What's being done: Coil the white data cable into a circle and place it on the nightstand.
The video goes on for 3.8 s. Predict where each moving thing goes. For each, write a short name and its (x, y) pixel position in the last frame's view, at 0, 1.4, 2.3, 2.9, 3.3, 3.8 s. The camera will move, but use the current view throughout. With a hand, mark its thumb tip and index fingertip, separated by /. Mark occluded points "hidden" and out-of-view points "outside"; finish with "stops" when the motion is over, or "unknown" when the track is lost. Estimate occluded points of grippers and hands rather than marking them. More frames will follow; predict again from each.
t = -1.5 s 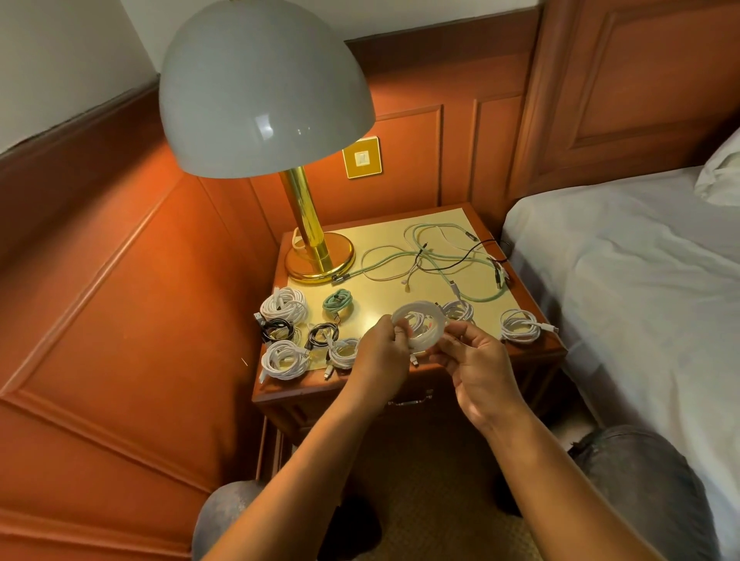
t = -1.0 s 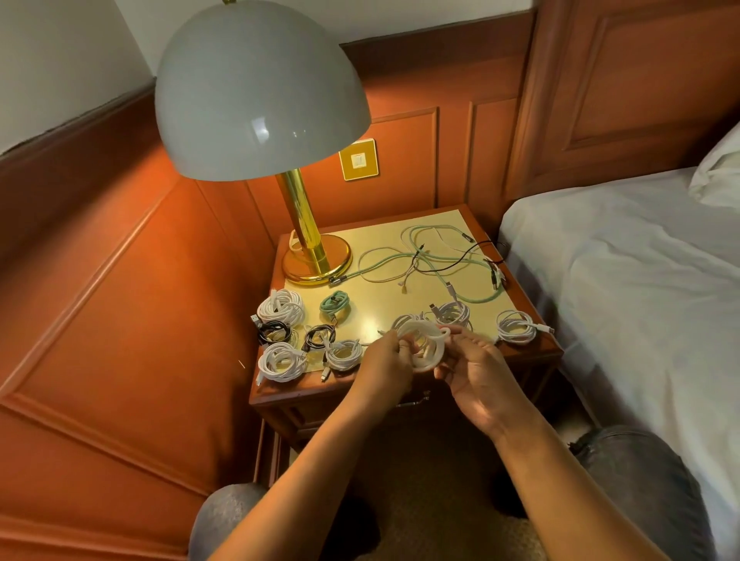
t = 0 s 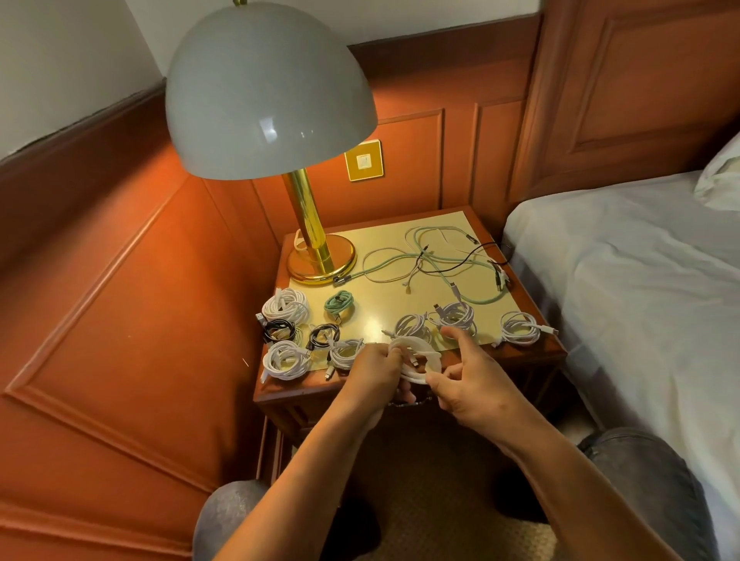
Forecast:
white data cable: (415, 357) (406, 331) (372, 303) (374, 315) stops
left hand: (399, 349)/(413, 360) (396, 332)/(392, 333) (357, 307)/(356, 313) (360, 315)/(358, 316) (356, 314)/(357, 317) (350, 313)/(353, 313)
right hand: (422, 372)/(433, 320) (418, 323)/(419, 316) (388, 302)/(387, 303) (389, 304)/(388, 305) (395, 305)/(393, 306) (390, 301)/(390, 306)

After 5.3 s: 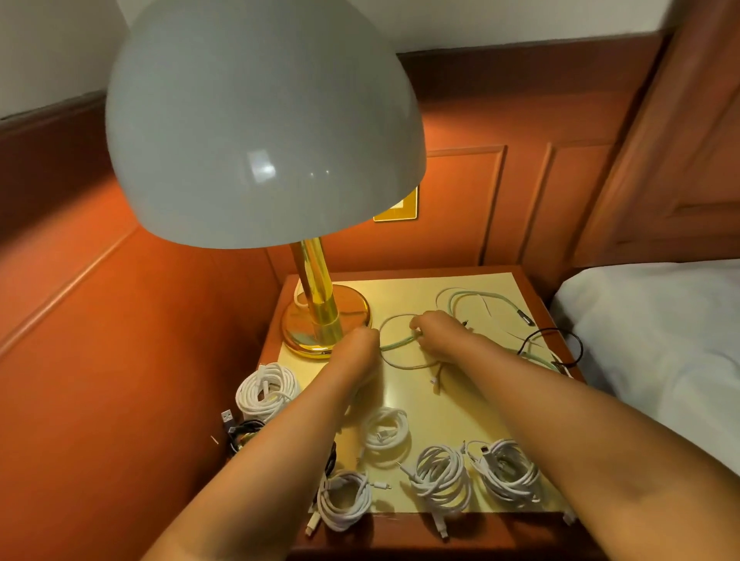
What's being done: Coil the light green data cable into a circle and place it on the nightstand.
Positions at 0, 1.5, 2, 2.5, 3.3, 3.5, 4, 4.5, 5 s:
light green data cable: (405, 341) (488, 333) (472, 210) (471, 261) (540, 259) (588, 262) (671, 394) (555, 483) (519, 559)
left hand: (368, 347)/(373, 346) (482, 199)/(495, 219) (480, 256)/(492, 279) (448, 269)/(478, 279) (542, 237)/(594, 223) (612, 221)/(675, 213) outside outside outside
right hand: (425, 335)/(413, 331) (479, 245)/(470, 254) (473, 178)/(468, 183) (520, 247)/(493, 258) (607, 326)/(579, 333) (652, 357)/(617, 366) outside outside outside

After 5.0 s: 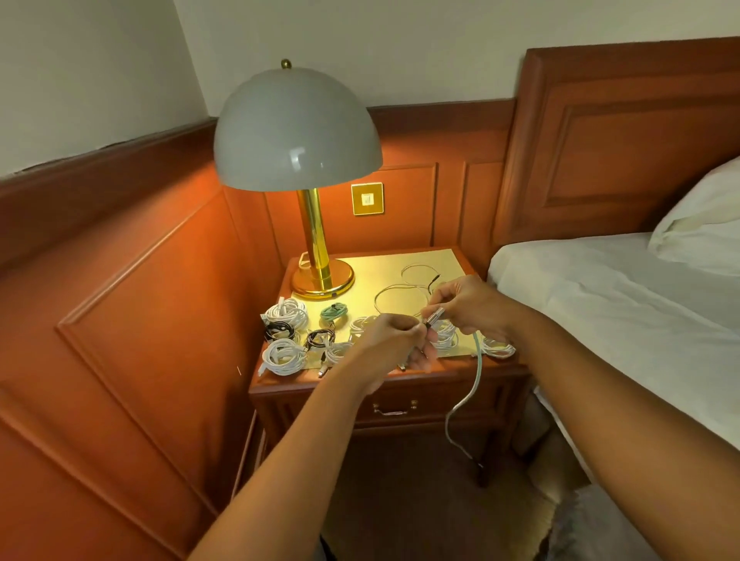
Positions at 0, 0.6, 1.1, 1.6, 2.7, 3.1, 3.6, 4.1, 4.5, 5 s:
light green data cable: (430, 324) (416, 345) (413, 372) (391, 383) (413, 381) (442, 391) (446, 375) (422, 356) (416, 362) (416, 353)
left hand: (421, 325)/(435, 343) (409, 348)/(424, 360) (410, 356)/(431, 352) (381, 356)/(401, 355) (415, 358)/(440, 366) (447, 375)/(465, 389) (447, 359)/(462, 368) (412, 329)/(438, 332) (413, 333)/(441, 348) (411, 331)/(432, 339)
right hand: (422, 311)/(430, 318) (428, 341)/(413, 346) (421, 377)/(413, 382) (397, 410)/(391, 423) (431, 366)/(442, 384) (448, 326)/(461, 329) (450, 347)/(448, 366) (433, 416)/(417, 433) (447, 350)/(459, 373) (441, 339)/(438, 350)

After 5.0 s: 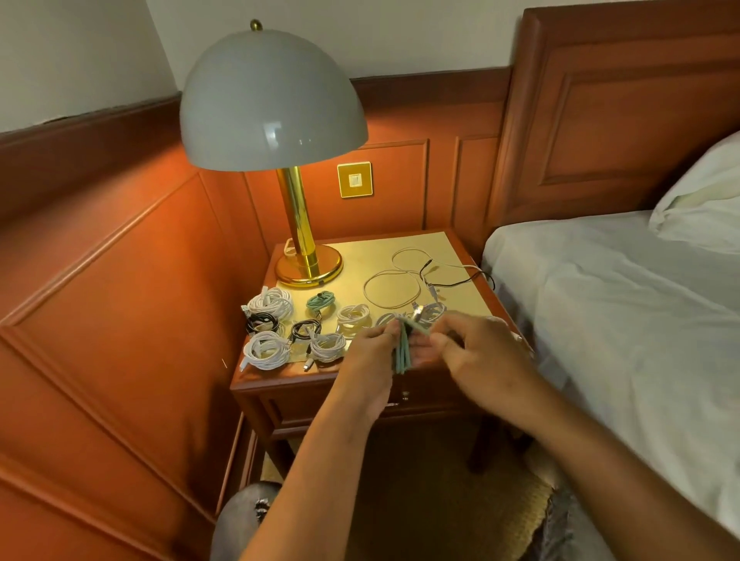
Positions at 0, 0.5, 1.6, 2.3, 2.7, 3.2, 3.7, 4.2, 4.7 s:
light green data cable: (402, 346) (386, 338) (394, 364) (396, 363) (400, 347) (392, 350) (390, 348) (397, 366) (399, 373)
left hand: (397, 322)/(421, 330) (378, 301)/(409, 309) (387, 331)/(403, 337) (392, 361)/(394, 356) (408, 337)/(391, 334) (382, 359)/(389, 347) (377, 354)/(379, 340) (385, 369)/(390, 359) (387, 372)/(391, 361)
right hand: (430, 330)/(426, 343) (433, 395)/(420, 409) (407, 355)/(397, 354) (400, 374)/(394, 355) (412, 347)/(409, 337) (415, 363)/(412, 346) (418, 397)/(407, 394) (432, 369)/(428, 366) (417, 374)/(410, 363)

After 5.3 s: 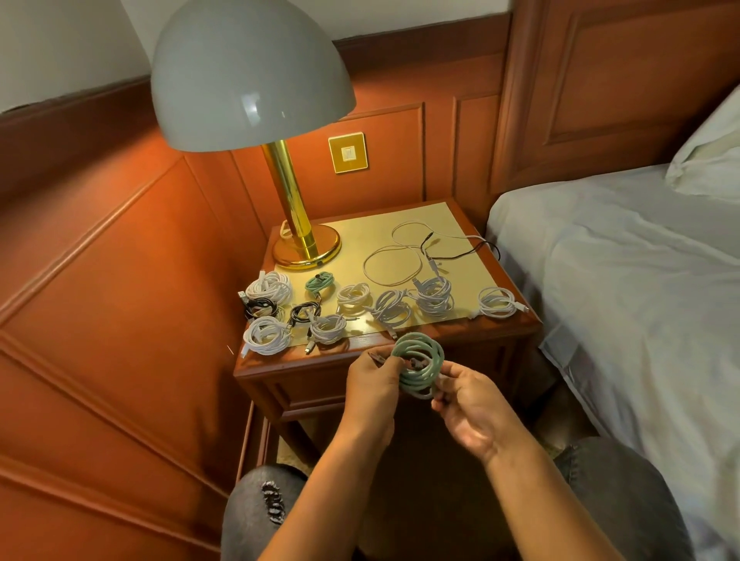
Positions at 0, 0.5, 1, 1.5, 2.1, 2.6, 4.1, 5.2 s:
light green data cable: (417, 361) (420, 364) (423, 364) (417, 366) (404, 350) (418, 358) (435, 356) (505, 269)
left hand: (403, 360)/(410, 349) (409, 360)/(416, 352) (412, 357)/(425, 351) (409, 350)/(425, 341) (390, 349)/(398, 336) (405, 351)/(411, 339) (421, 353)/(425, 345) (493, 270)/(485, 266)
right hand: (436, 382)/(420, 362) (407, 370)/(421, 332) (436, 348)/(438, 322) (404, 351)/(400, 333) (487, 321)/(503, 323) (444, 368)/(432, 358) (472, 312)/(470, 310) (520, 254)/(520, 245)

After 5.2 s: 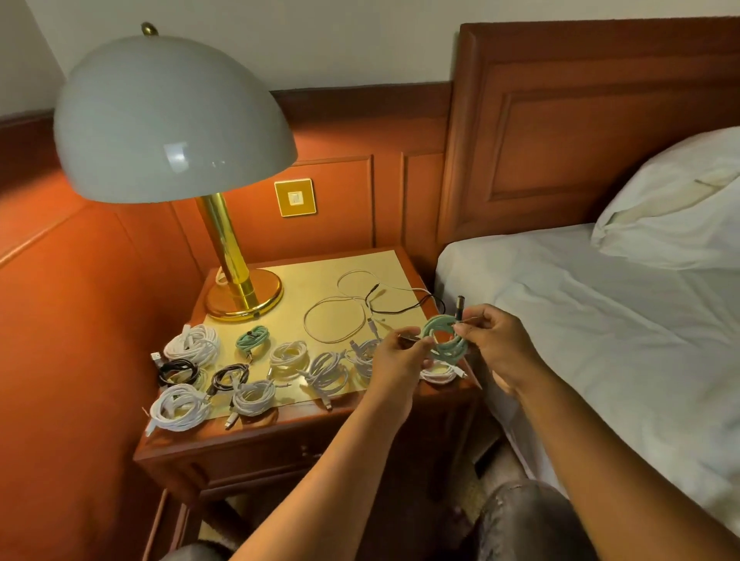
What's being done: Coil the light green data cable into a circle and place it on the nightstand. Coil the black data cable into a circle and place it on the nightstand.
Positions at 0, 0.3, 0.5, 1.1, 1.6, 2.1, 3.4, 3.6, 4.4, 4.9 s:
light green data cable: (443, 338) (442, 345) (439, 352) stops
black data cable: (399, 310) (399, 310) (399, 310) (399, 310) (399, 310) (390, 311) (367, 207) (362, 200) (343, 152) (371, 156)
left hand: (430, 342)/(423, 335) (434, 347)/(425, 346) (432, 355)/(424, 349) (425, 365)/(416, 351) (412, 346)/(412, 337) (333, 289)/(337, 288) (349, 173)/(362, 178) (345, 149)/(359, 149) (333, 86)/(340, 88) (367, 163)/(370, 180)
right hand: (457, 325)/(456, 315) (453, 337)/(451, 325) (445, 343)/(443, 334) (450, 342)/(442, 334) (465, 330)/(454, 328) (413, 287)/(403, 288) (361, 188)/(359, 199) (369, 203)/(364, 211) (379, 162)/(389, 188) (378, 103)/(382, 114)

